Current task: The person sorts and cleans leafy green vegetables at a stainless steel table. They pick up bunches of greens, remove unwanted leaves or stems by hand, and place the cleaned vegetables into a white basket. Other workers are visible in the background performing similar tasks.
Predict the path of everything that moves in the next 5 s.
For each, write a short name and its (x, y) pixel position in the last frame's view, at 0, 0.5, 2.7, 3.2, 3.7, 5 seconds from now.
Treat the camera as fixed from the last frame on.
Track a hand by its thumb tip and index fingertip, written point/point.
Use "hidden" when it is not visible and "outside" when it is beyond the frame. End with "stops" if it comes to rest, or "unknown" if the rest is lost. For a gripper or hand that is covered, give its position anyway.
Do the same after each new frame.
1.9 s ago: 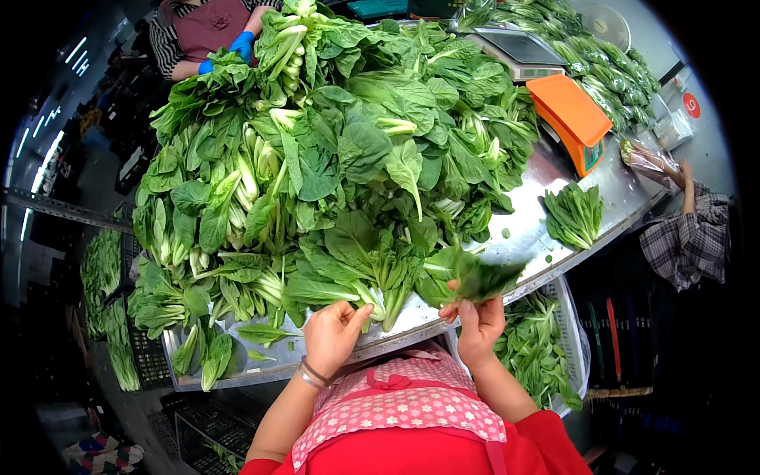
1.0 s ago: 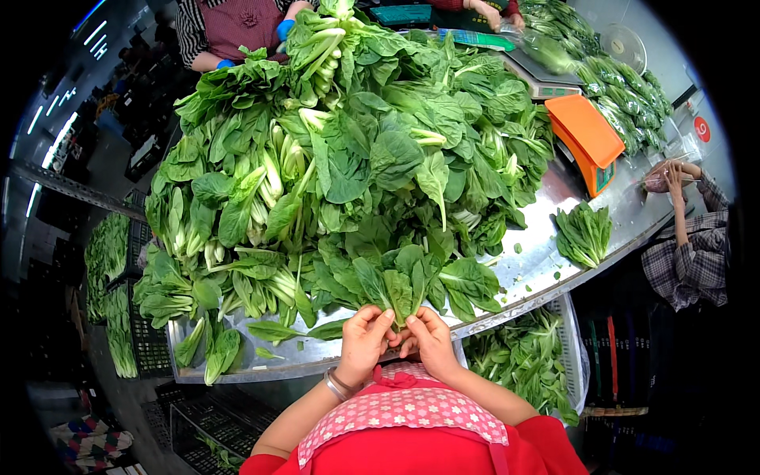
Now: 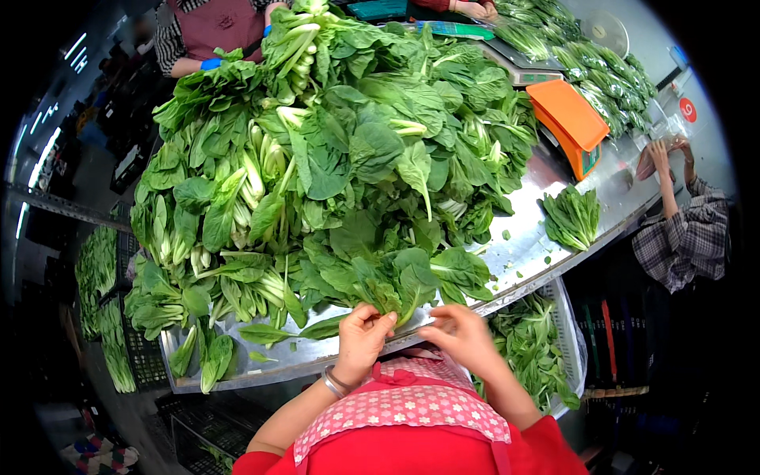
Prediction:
bunch of leafy greens: (392, 285) (389, 284) (409, 276) (398, 272) (427, 252) (310, 303)
right hand: (423, 330)/(435, 321) (406, 311)/(405, 317) (394, 328)/(413, 328) (397, 324)/(408, 318) (425, 311)/(424, 302) (437, 330)/(440, 330)

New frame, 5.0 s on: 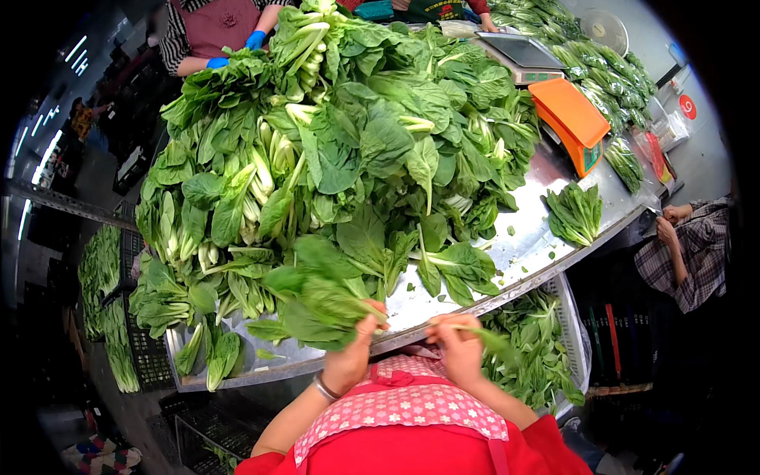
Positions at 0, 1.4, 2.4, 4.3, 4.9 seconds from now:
bunch of leafy greens: (321, 297) (329, 294) (336, 288) (293, 303) (291, 311)
left hand: (369, 316)/(371, 303) (366, 327)/(365, 329) (358, 326)/(360, 321) (342, 336)/(342, 327) (346, 336)/(350, 331)
right hand: (445, 324)/(448, 324) (381, 331)/(380, 319) (375, 327)/(376, 320) (362, 338)/(358, 324) (362, 341)/(360, 333)

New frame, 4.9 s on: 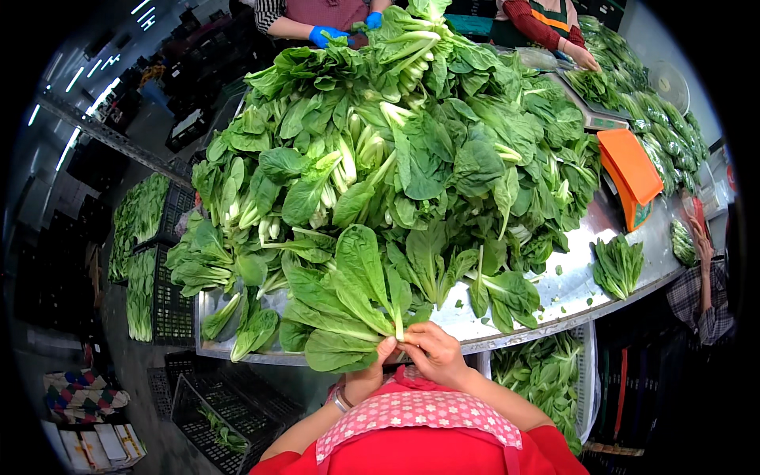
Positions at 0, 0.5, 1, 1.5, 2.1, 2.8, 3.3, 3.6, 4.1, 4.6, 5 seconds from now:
bunch of leafy greens: (344, 303) (338, 310) (303, 303) (326, 290) (354, 299) (368, 293) (371, 292) (381, 288) (392, 295) (349, 307) (342, 308)
pair of long green leaves: hidden (411, 270) (529, 327) hidden hidden hidden hidden hidden hidden hidden hidden
left hand: (390, 338)/(395, 333) (388, 338)/(390, 330) (343, 314)/(347, 302) (369, 308)/(379, 295) (407, 335)/(405, 323) (410, 324)/(406, 322) (414, 321)/(409, 316) (415, 331)/(410, 325) (422, 337)/(420, 327) (401, 341)/(402, 330) (394, 337)/(393, 323)
right hand: (406, 345)/(406, 338) (411, 334)/(405, 330) (474, 346)/(470, 339) (566, 353)/(573, 345) (434, 319)/(433, 317) (417, 331)/(420, 328) (439, 331)/(439, 330) (542, 342)/(534, 343) (435, 318)/(429, 317) (424, 318)/(424, 316) (435, 318)/(438, 313)

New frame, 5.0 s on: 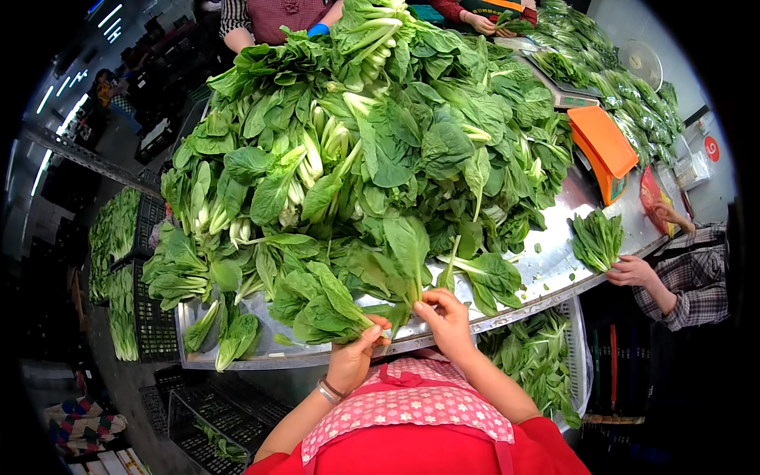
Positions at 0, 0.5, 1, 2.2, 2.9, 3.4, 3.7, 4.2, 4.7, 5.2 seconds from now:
bunch of leafy greens: (321, 305) (356, 294) (349, 294) (347, 292) (344, 279) (391, 286) (375, 287) (302, 311) (269, 319) (288, 299)
green leaf with stalk: hidden hidden (437, 312) (431, 372) (550, 343) hidden hidden hidden hidden hidden
left hand: (377, 330)/(374, 316) (407, 328)/(405, 313) (397, 321)/(395, 311) (393, 323)/(389, 307) (387, 316)/(385, 299) (417, 333)/(415, 316) (399, 327)/(399, 316) (356, 337)/(349, 318) (320, 335)/(312, 317) (339, 328)/(334, 310)
right hand: (417, 307)/(419, 301) (418, 315)/(419, 311) (416, 328)/(422, 316) (406, 329)/(407, 319) (526, 329)/(522, 327) (428, 319)/(429, 314) (417, 317)/(417, 322) (388, 322)/(390, 310) (452, 318)/(459, 301) (405, 276)/(406, 263)

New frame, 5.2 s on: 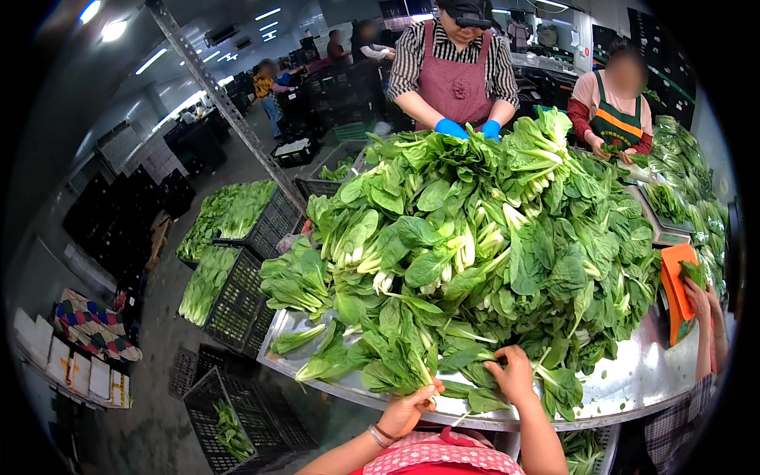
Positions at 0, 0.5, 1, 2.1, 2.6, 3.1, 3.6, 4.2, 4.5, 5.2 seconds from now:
bunch of leafy greens: (398, 350) (412, 351) (429, 355) (453, 353) (457, 353) (457, 353) (456, 355) (451, 354) (404, 337) (472, 373)
broad dark green leaf: hidden hidden hidden hidden hidden hidden hidden (496, 397) (561, 394) hidden
left hand: (431, 389)/(431, 373) (440, 386)/(439, 371) (445, 387)/(452, 379) (458, 392)/(454, 379) (459, 390)/(454, 374) (458, 393)/(457, 380) (458, 391)/(460, 380) (457, 387)/(465, 379) (418, 364)/(425, 351) (455, 407)/(466, 391)
right hand: (494, 366)/(499, 356) (521, 367)/(521, 363) (485, 384)/(482, 378) (473, 391)/(473, 392) (472, 392)/(476, 394) (471, 395)/(470, 390) (470, 401)/(483, 378) (472, 403)/(477, 397) (521, 398)/(521, 390) (480, 402)/(483, 389)

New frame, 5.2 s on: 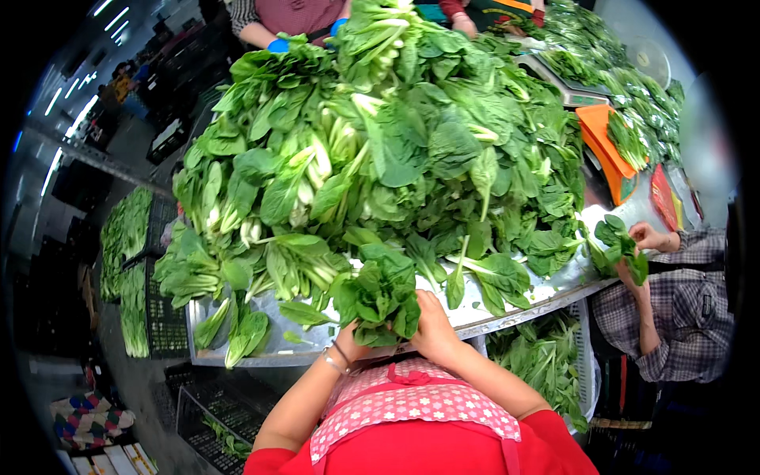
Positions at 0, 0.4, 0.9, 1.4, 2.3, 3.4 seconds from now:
bunch of leafy greens: (378, 297) (392, 281) (617, 172) (609, 167) (618, 131) (621, 122)
left hand: (389, 333)/(395, 312) (407, 334)/(408, 315) (421, 320)/(411, 289) (399, 309)/(391, 303) (366, 329)/(355, 321) (398, 186)/(397, 130)
right hand: (412, 320)/(408, 305) (388, 341)/(400, 291) (565, 202)/(584, 192) (591, 193)/(614, 188) (609, 146)/(639, 143) (487, 134)/(440, 108)

